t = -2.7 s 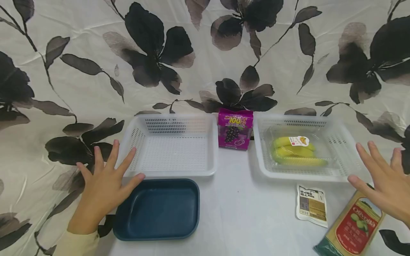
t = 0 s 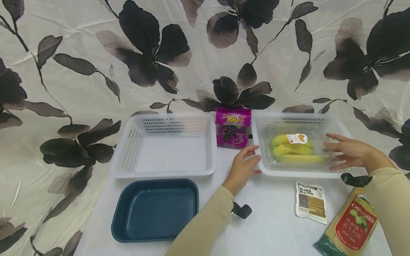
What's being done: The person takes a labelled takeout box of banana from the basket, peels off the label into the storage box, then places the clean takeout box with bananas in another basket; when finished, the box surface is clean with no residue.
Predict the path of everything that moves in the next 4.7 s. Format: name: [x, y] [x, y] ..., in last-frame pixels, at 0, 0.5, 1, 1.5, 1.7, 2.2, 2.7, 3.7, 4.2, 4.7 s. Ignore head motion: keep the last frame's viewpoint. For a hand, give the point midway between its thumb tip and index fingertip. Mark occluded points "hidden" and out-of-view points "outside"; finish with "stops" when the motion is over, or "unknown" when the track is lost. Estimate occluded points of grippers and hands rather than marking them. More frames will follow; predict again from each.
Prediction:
clear plastic box of bananas: [297, 148] [298, 148] [301, 144] [302, 143] [301, 144] [301, 165] [299, 208] [273, 225] [267, 218] [266, 210]
white banana sticker label: [297, 139] [299, 139] [303, 134] [305, 132] [304, 134] [303, 156] [297, 196] [270, 217] [266, 212] [265, 204]
right hand: [318, 138] [319, 139] [323, 138] [328, 137] [329, 138] [330, 156] [324, 185] [297, 206] [292, 202] [291, 199]

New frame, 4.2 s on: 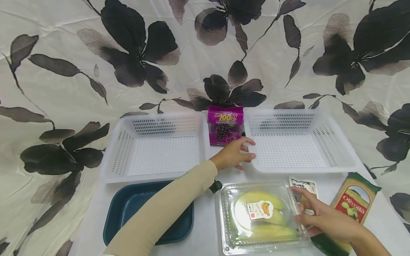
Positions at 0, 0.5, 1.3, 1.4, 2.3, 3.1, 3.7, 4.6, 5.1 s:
clear plastic box of bananas: [261, 216] [260, 208] stops
white banana sticker label: [260, 210] [259, 202] [258, 200] [258, 200] [258, 201] stops
left hand: [250, 150] [249, 150] [249, 150] [249, 150] [229, 172] [225, 181] [225, 181] unknown
right hand: [286, 199] [284, 195] [284, 192] [284, 192] [259, 185] [239, 196] stops

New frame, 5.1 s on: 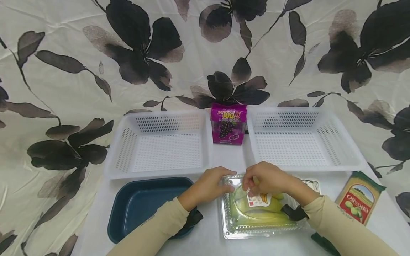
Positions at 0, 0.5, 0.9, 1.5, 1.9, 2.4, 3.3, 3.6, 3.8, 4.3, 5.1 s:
right hand: [242, 193] [242, 194] [243, 194] [243, 194] [245, 195] [247, 195] [249, 193] [245, 194] [248, 194] stops

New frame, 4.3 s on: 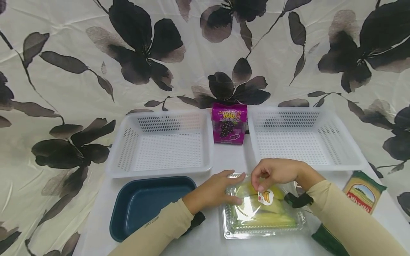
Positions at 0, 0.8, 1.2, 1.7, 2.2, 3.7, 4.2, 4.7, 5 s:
white banana sticker label: [265, 197] [264, 196] [265, 196] [269, 184] [259, 182] [207, 171] [178, 187] [157, 200] [154, 204]
left hand: [237, 187] [237, 188] [237, 188] [238, 187] [237, 187] [162, 172] [111, 180] [116, 190] [119, 188]
right hand: [252, 190] [250, 191] [248, 191] [249, 174] [243, 175] [204, 170] [170, 185] [151, 199] [147, 202]

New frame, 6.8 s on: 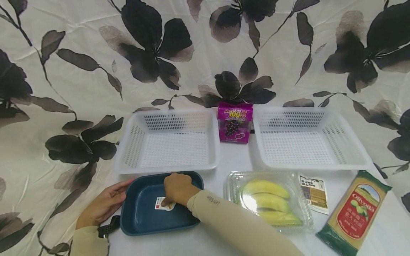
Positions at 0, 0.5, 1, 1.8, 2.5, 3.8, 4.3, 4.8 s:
clear plastic box of bananas: [267, 202] [267, 202] [267, 202] [267, 202] [267, 202] [267, 203] [264, 203] [242, 177]
left hand: [127, 187] [127, 187] [128, 186] [127, 179] [223, 175] [231, 183] [222, 180] [197, 158]
right hand: [162, 199] [168, 197] [178, 198] [259, 174] [296, 175] [290, 179] [289, 174] [268, 149]

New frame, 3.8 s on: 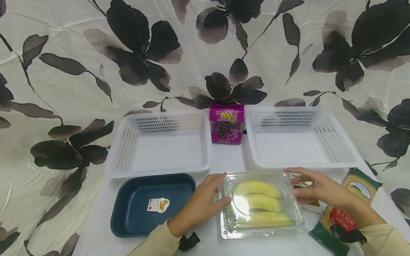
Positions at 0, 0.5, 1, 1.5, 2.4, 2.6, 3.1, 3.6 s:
clear plastic box of bananas: [259, 203] [255, 203] [232, 178] [203, 156] [171, 140] [166, 140] [164, 142] [163, 146]
left hand: [222, 185] [213, 181] [187, 161] [157, 140] [131, 128] [130, 126] [133, 129] [133, 134]
right hand: [282, 179] [280, 174] [257, 150] [226, 127] [191, 115] [187, 116] [184, 122] [182, 129]

